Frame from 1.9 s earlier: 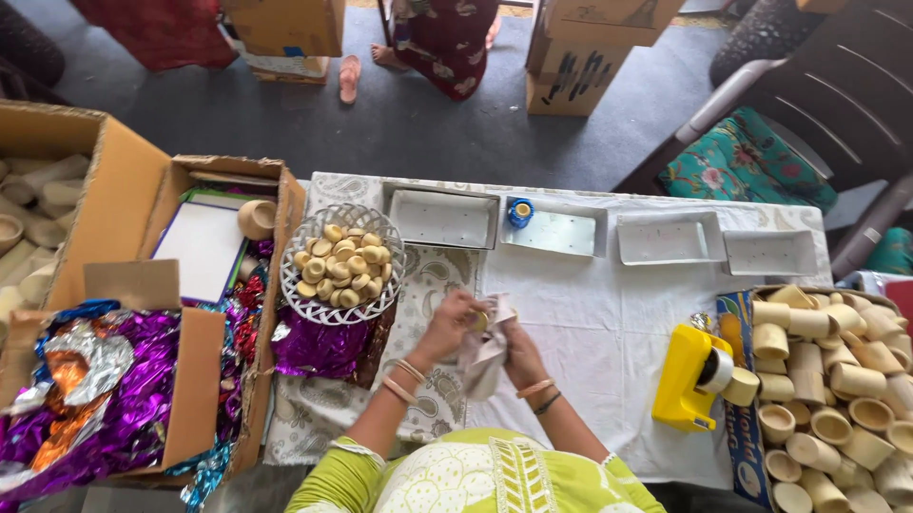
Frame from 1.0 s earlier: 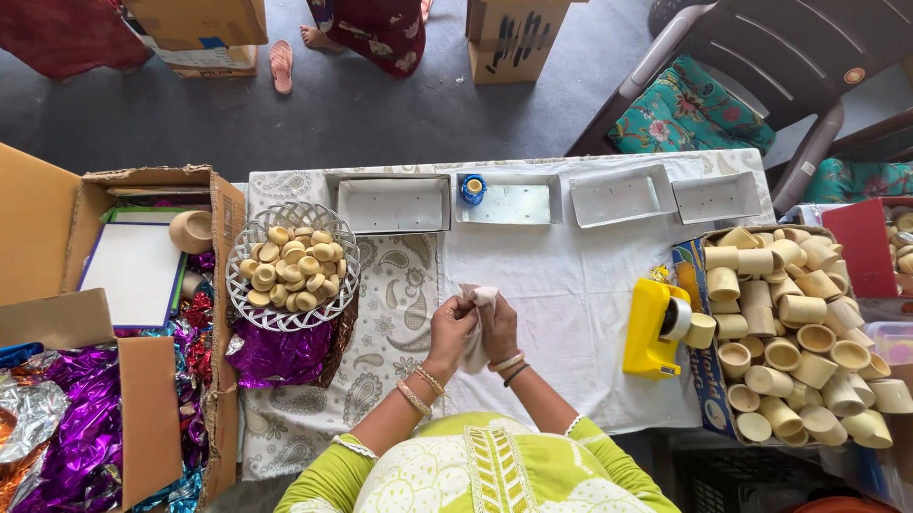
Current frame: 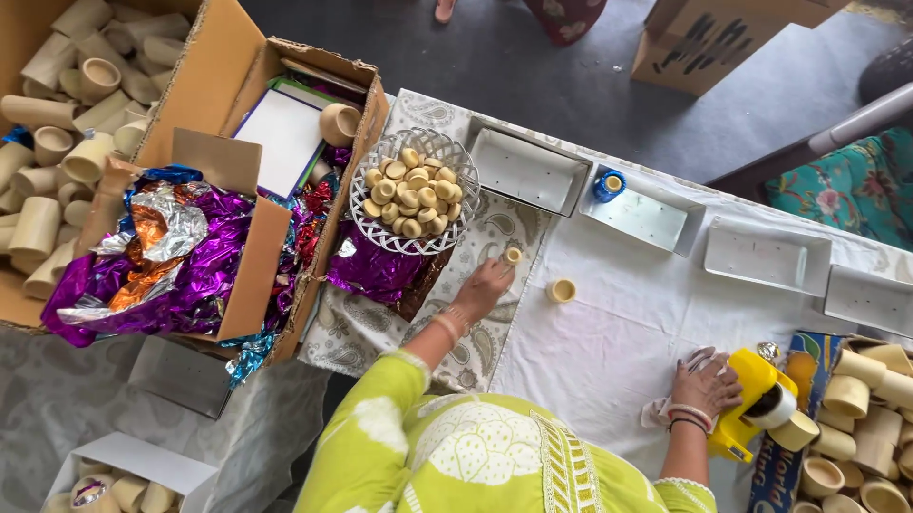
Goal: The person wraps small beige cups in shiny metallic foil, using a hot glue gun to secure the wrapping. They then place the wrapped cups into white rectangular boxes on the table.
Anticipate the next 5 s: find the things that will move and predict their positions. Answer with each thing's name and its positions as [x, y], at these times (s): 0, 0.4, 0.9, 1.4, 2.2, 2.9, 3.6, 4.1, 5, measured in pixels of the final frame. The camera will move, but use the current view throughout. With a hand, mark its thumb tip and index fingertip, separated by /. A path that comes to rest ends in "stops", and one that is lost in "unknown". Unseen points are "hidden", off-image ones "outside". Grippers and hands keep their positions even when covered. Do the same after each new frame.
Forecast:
pale pink cloth: [678, 396] [707, 388] stops
purple foil sheet: [374, 268] [374, 268] [376, 266] [368, 266] [432, 305] [583, 322] [574, 351] [567, 345] [529, 328]
left hand: [496, 284]/[509, 274] [380, 279]/[366, 259] [374, 268]/[373, 260] [373, 284]/[373, 279] [408, 280]/[408, 266] [493, 313]/[505, 314] [526, 323]/[534, 309] [510, 310]/[530, 296] [487, 307]/[510, 289]
right hand: [681, 362]/[727, 353] [645, 329]/[665, 318] [464, 296]/[456, 278] [421, 280]/[412, 256] [475, 308]/[460, 293] [595, 357]/[592, 349] [588, 347]/[594, 333] [601, 347]/[606, 341] [550, 311]/[551, 297]

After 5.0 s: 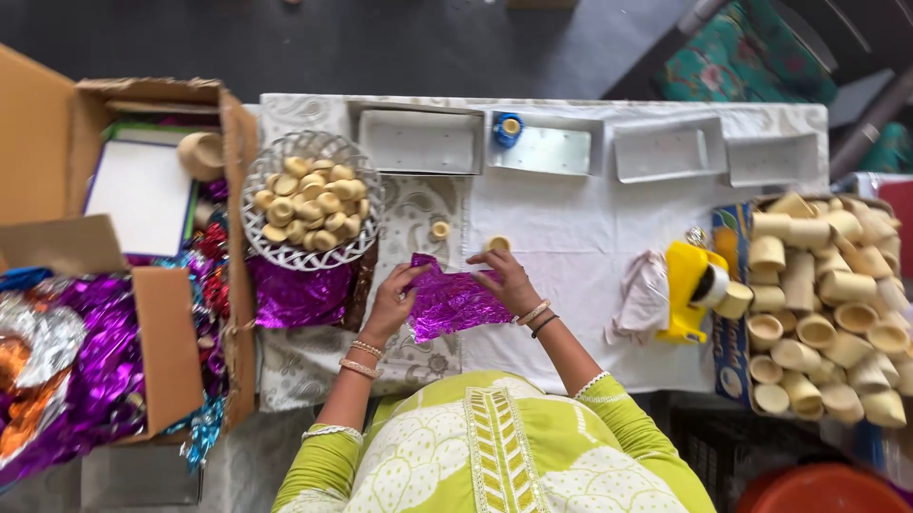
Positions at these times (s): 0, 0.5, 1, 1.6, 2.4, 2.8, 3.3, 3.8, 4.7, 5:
purple foil sheet: [454, 301] [456, 305] [454, 305] [398, 314] [302, 290] stops
red foil sheet: hidden hidden hidden hidden [217, 243] [217, 243] [217, 243] [223, 229] [239, 253] [298, 265]
left hand: [414, 292]/[429, 267] [412, 300]/[409, 279] [408, 304]/[405, 299] [410, 331]/[365, 307] [259, 371]/[249, 371] [249, 348]/[260, 365] [262, 364]/[236, 366] [262, 343]/[250, 337] [260, 277]/[233, 269] [311, 274]/[310, 265]
right hand: [475, 274]/[472, 261] [432, 294]/[424, 291] [422, 306]/[421, 302] [388, 282]/[384, 281] [380, 296]/[373, 286] [358, 287]/[351, 281] [230, 220]/[217, 222] [253, 222]/[250, 212] [264, 210]/[269, 212] [319, 246]/[332, 250]

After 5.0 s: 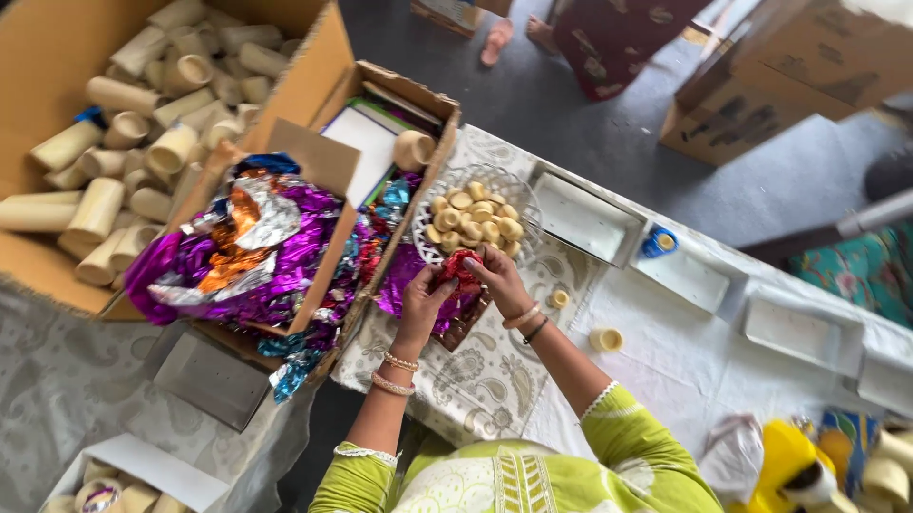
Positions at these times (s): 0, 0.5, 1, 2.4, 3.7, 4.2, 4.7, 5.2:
red foil sheet: [458, 271] [581, 327] [636, 363] [610, 386] [651, 396] [646, 387] [607, 355] [601, 354]
left hand: [455, 282]/[455, 274] [553, 326]/[543, 304] [592, 359]/[602, 336] [599, 351]/[607, 337] [627, 369]/[627, 368] [615, 334]/[611, 333] [564, 304]/[555, 312] [548, 317]/[543, 320]
right hand: [468, 262]/[476, 271] [597, 325]/[599, 319] [651, 371]/[668, 355] [603, 369]/[605, 373] [654, 380]/[651, 378] [665, 376]/[661, 379] [638, 372]/[632, 358] [651, 359]/[647, 360]

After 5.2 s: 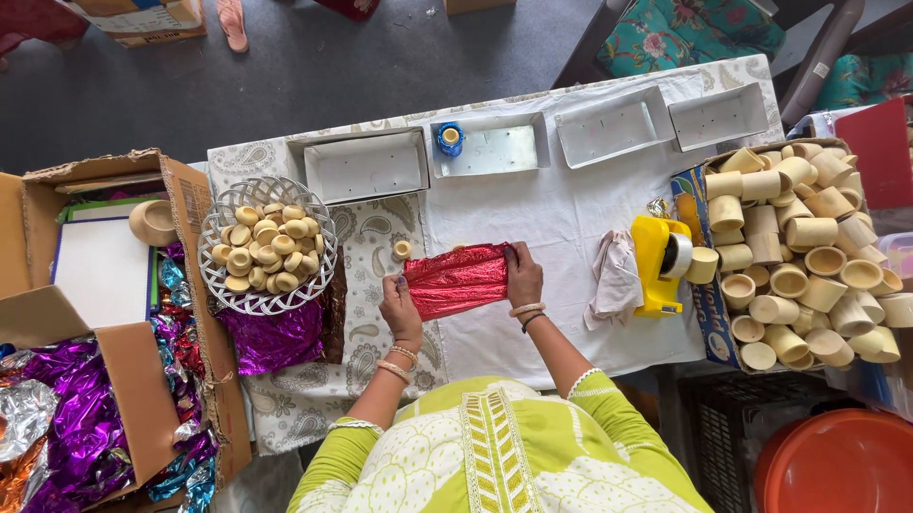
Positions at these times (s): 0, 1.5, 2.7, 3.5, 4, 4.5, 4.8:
small beige cup: hidden [511, 264] [479, 271] [454, 267] stops
red foil sheet: [456, 279] [463, 276] [459, 263] [461, 261] [468, 252] stops
left hand: [401, 277]/[401, 281] [435, 287]/[430, 256] [472, 311]/[468, 282] [429, 322]/[433, 299] [444, 274]/[440, 269] [454, 256]/[447, 251] [447, 248]/[443, 244]
right hand: [507, 248]/[507, 249] [506, 266]/[517, 252] [472, 282]/[485, 258] [462, 282]/[457, 260] [455, 302]/[462, 278] [478, 272]/[475, 264] [479, 262]/[478, 255]

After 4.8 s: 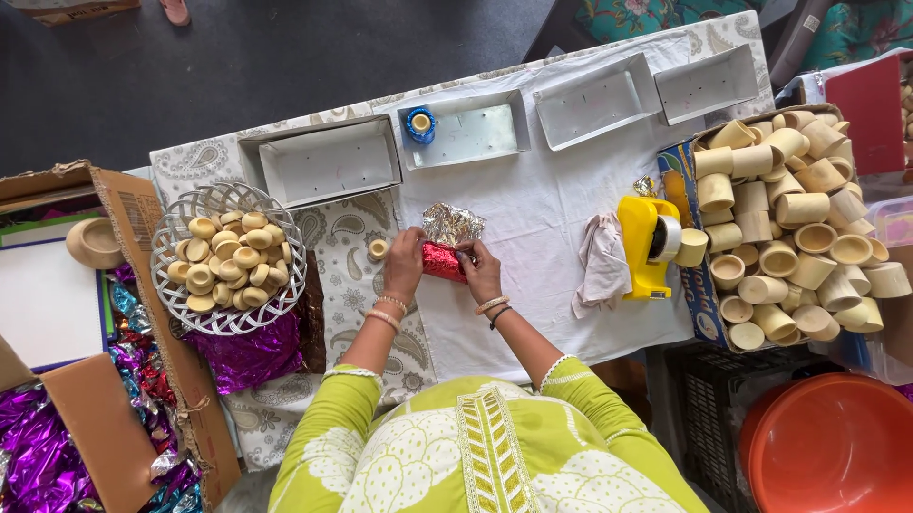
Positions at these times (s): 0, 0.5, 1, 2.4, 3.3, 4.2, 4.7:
small beige cup: [442, 261] [447, 258] [452, 261] [443, 263] [446, 252] [434, 245] [439, 239]
red foil sheet: [449, 241] [450, 239] [452, 243] [443, 263] [451, 251] [435, 243] [439, 238]
left hand: [427, 242]/[422, 238] [438, 269]/[450, 251] [446, 276]/[454, 254] [450, 275]/[431, 252] [442, 265]/[435, 253] [413, 270]/[422, 253] [432, 261]/[442, 237]
right hand: [462, 254]/[460, 247] [466, 245]/[470, 239] [485, 221]/[491, 214] [453, 271]/[449, 262] [464, 267]/[449, 254] [458, 253]/[444, 244] [460, 259]/[446, 247]

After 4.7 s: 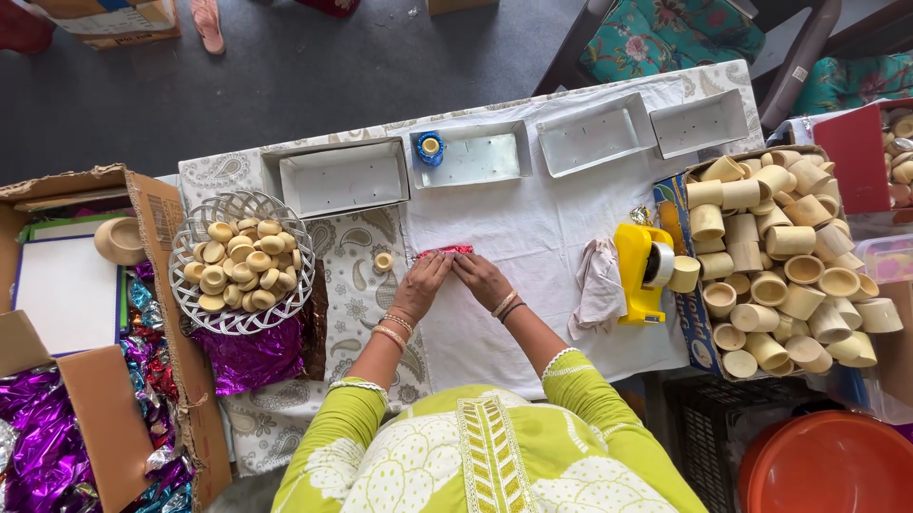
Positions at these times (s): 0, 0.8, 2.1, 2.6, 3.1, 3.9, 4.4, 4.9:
strip of clear tape: hidden hidden [664, 295] [667, 294] [651, 316] [478, 266] [460, 257] [456, 257]
right hand: [464, 274]/[451, 261] [479, 267]/[483, 263] [667, 300]/[669, 299] [670, 300]/[667, 301] [654, 316]/[656, 316] [490, 268]/[488, 267] [463, 257]/[463, 258] [460, 260]/[470, 251]

